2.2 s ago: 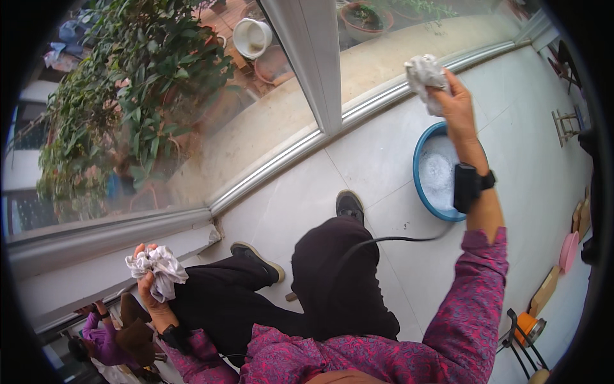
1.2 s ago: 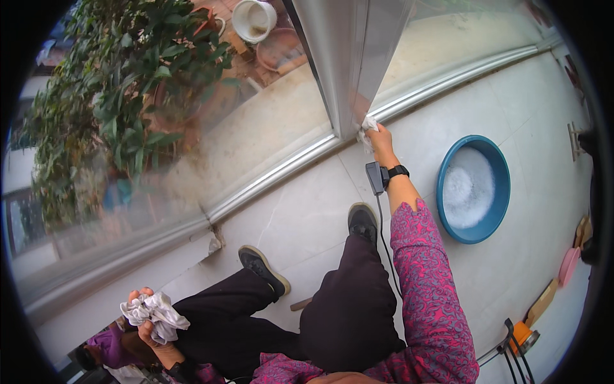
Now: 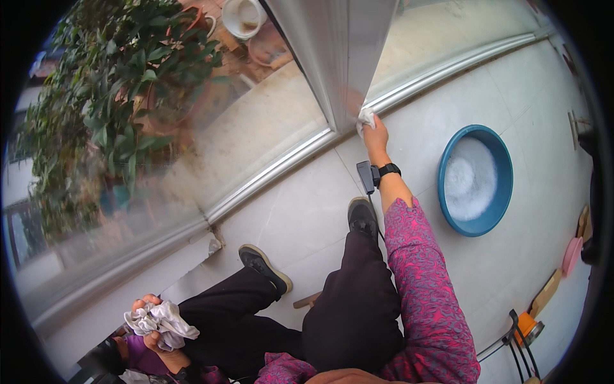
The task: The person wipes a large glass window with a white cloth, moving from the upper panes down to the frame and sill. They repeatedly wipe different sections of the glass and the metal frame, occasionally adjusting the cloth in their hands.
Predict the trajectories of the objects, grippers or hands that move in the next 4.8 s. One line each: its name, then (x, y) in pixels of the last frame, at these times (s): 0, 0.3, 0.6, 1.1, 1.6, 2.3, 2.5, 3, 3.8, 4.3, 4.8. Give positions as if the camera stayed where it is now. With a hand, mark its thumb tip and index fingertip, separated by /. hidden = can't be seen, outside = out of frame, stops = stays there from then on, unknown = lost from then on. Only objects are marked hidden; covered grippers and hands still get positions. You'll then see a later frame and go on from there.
small white cloth: (366, 121) (340, 150) (329, 145) (338, 147) (335, 121) (350, 140) (357, 126) (344, 55) outside hidden hidden
left hand: (157, 337)/(139, 298) (157, 339)/(140, 301) (158, 342)/(140, 306) (159, 343)/(141, 307) (161, 340)/(142, 306) (157, 349)/(143, 313) (163, 342)/(143, 308) (165, 337)/(144, 301) (168, 339)/(148, 301) (169, 337)/(147, 303) (174, 337)/(152, 305)
right hand: (366, 123)/(370, 113) (343, 145)/(341, 142) (334, 137)/(330, 132) (339, 140)/(336, 136) (355, 113)/(341, 101) (351, 133)/(350, 132) (358, 114)/(356, 112) (346, 68)/(352, 36) (347, 4)/outside unknown

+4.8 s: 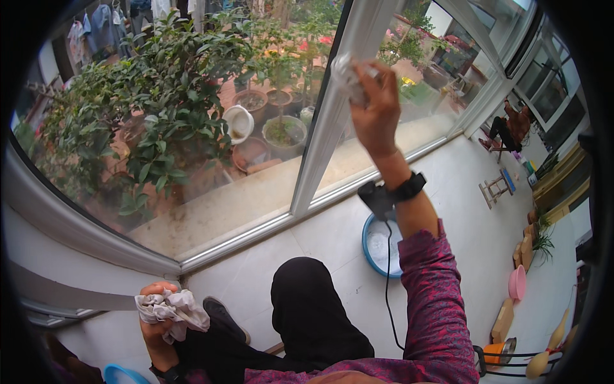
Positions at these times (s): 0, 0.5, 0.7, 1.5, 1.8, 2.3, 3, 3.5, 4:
small white cloth: (350, 77) (327, 101) (341, 96) (362, 96) (337, 165) (333, 88) (311, 220) (409, 180) (282, 186)
large white cloth: (174, 311) (176, 308) (176, 309) (179, 309) (180, 306) (175, 316) (173, 324) (171, 324) (153, 318)
left hand: (171, 325)/(158, 286) (176, 321)/(162, 284) (177, 324)/(162, 285) (178, 321)/(166, 286) (178, 319)/(166, 281) (174, 330)/(159, 293) (157, 335)/(156, 307) (175, 341)/(158, 300) (148, 327)/(135, 288)
right hand: (358, 96)/(351, 66) (342, 113)/(323, 96) (354, 108)/(345, 85) (358, 108)/(366, 89) (344, 172)/(344, 151) (323, 103)/(323, 82) (316, 227)/(311, 214) (430, 183)/(412, 170) (299, 179)/(288, 174)

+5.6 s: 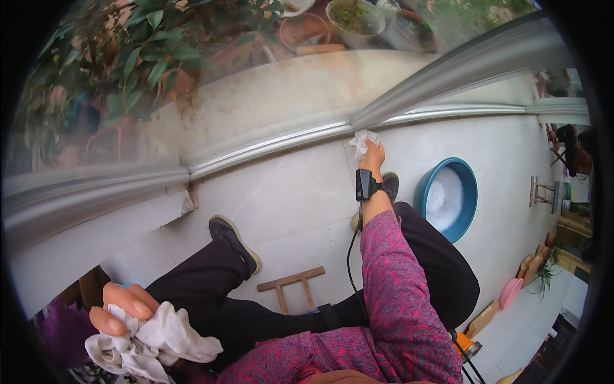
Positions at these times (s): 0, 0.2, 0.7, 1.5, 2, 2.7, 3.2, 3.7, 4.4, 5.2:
small white cloth: (363, 143) (358, 141) (316, 137) (319, 142) (281, 149) (257, 159) (307, 144) (287, 152) (204, 178) (207, 185)
large white cloth: (153, 344) (153, 344) (159, 346) (155, 341) (142, 356) (100, 354) (100, 349) (90, 347) (88, 341) (86, 336)
left hand: (146, 357)/(117, 322) (128, 352)/(110, 328) (129, 354)/(115, 333) (126, 357)/(109, 330) (115, 383)/(97, 356) (77, 360)/(76, 352) (79, 359)/(73, 343) (77, 356)/(67, 333) (64, 339)/(69, 341) (72, 354)/(57, 325)
right hand: (366, 139)/(372, 135) (357, 133)/(363, 130) (314, 142)/(321, 136) (328, 133)/(326, 134) (278, 149)/(290, 144) (256, 154)/(259, 154) (309, 137)/(310, 138) (290, 147)/(293, 144) (201, 176)/(203, 175) (209, 176)/(208, 177)

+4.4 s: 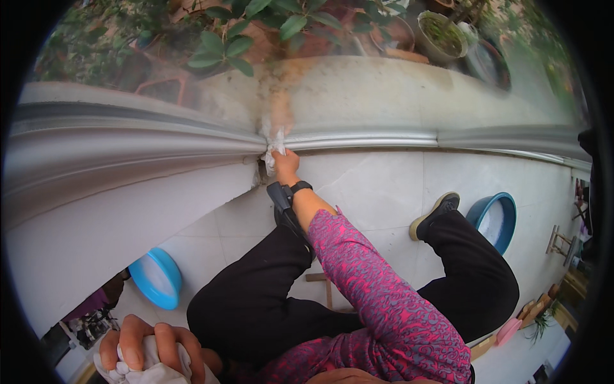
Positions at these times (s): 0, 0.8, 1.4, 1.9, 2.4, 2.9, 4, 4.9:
small white cloth: (275, 154) (271, 161) (341, 157) (316, 157) (430, 153) (461, 133) (495, 92) (438, 137)
large white cloth: (149, 365) (148, 361) (165, 370) (160, 371) (180, 373) (190, 311) (188, 283) (177, 296)
left hand: (102, 363)/(116, 372) outside/(95, 351) (122, 382)/(108, 346) outside/(97, 332) outside/(103, 334) (168, 340)/(105, 245) (157, 318)/(113, 229) (154, 326)/(99, 233)
right hand: (272, 150)/(274, 149) (276, 152)/(274, 153) (348, 151)/(344, 148) (323, 150)/(320, 145) (432, 148)/(431, 148) (460, 130)/(470, 125) (461, 104)/(494, 93) (428, 138)/(449, 139)

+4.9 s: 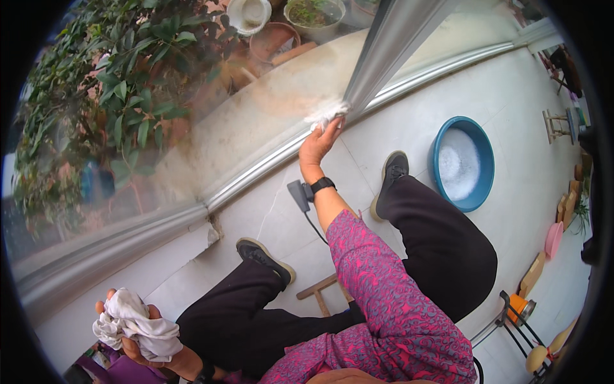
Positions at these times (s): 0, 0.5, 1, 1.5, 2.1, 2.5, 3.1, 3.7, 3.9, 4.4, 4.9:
small white cloth: (328, 119) (317, 115) (331, 126) (284, 144) (304, 144) (271, 133) (311, 141) (325, 132) (332, 127) (264, 163) (228, 282)
large white cloth: (137, 324) (135, 318) (136, 323) (139, 326) (138, 332) (138, 329) (138, 333) (139, 334) (137, 329) (161, 316) (267, 324)
left hand: (125, 338)/(96, 301) (124, 332)/(97, 292) (129, 336)/(97, 295) (129, 340)/(99, 301) (133, 347)/(97, 303) (130, 345)/(97, 302) (133, 351)/(101, 307) (134, 346)/(99, 304) (133, 334)/(104, 289) (151, 340)/(126, 294) (266, 344)/(246, 285)
right hand: (319, 126)/(340, 112) (308, 124)/(325, 107) (331, 129)/(339, 120) (278, 147)/(289, 143) (300, 144)/(313, 140) (258, 143)/(282, 124) (309, 140)/(320, 135) (325, 131)/(332, 126) (330, 128)/(335, 123) (266, 165)/(269, 147) (260, 292)/(225, 271)

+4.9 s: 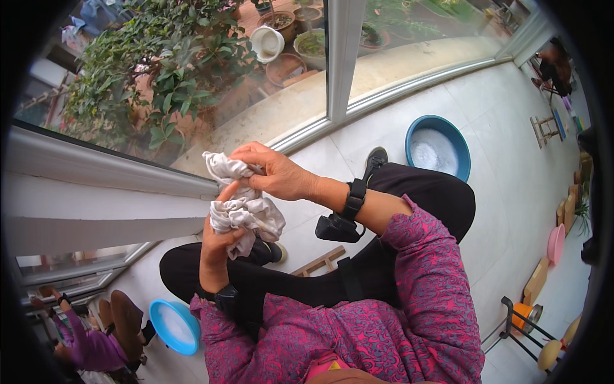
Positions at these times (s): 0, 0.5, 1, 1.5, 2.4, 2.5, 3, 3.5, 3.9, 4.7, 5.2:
small white cloth: (228, 168) (232, 151) (240, 141) (192, 178) (170, 183) (153, 176) (162, 156) (197, 149) (203, 167) (180, 127) (226, 131)
large white cloth: (248, 219) (248, 208) (279, 204) (367, 147) (381, 135) (381, 133) (386, 130) (389, 130) (393, 134) (396, 132) (398, 136)
left hand: (242, 233)/(239, 185) (249, 217)/(233, 163) (199, 195)/(228, 156) (187, 175)/(172, 173) (178, 181)/(165, 186) (165, 174)/(152, 181) (176, 155)/(160, 159) (203, 157)/(192, 149) (206, 173)/(197, 165) (184, 141)/(178, 128) (221, 143)/(227, 126)
right hand: (248, 181)/(228, 160) (266, 254)/(236, 185) (297, 221)/(271, 181) (380, 172)/(355, 114) (387, 154)/(381, 105) (387, 154)/(380, 104) (390, 150)/(383, 99) (395, 147)/(388, 100) (399, 153)/(390, 103) (402, 153)/(395, 102) (404, 158)/(402, 102)

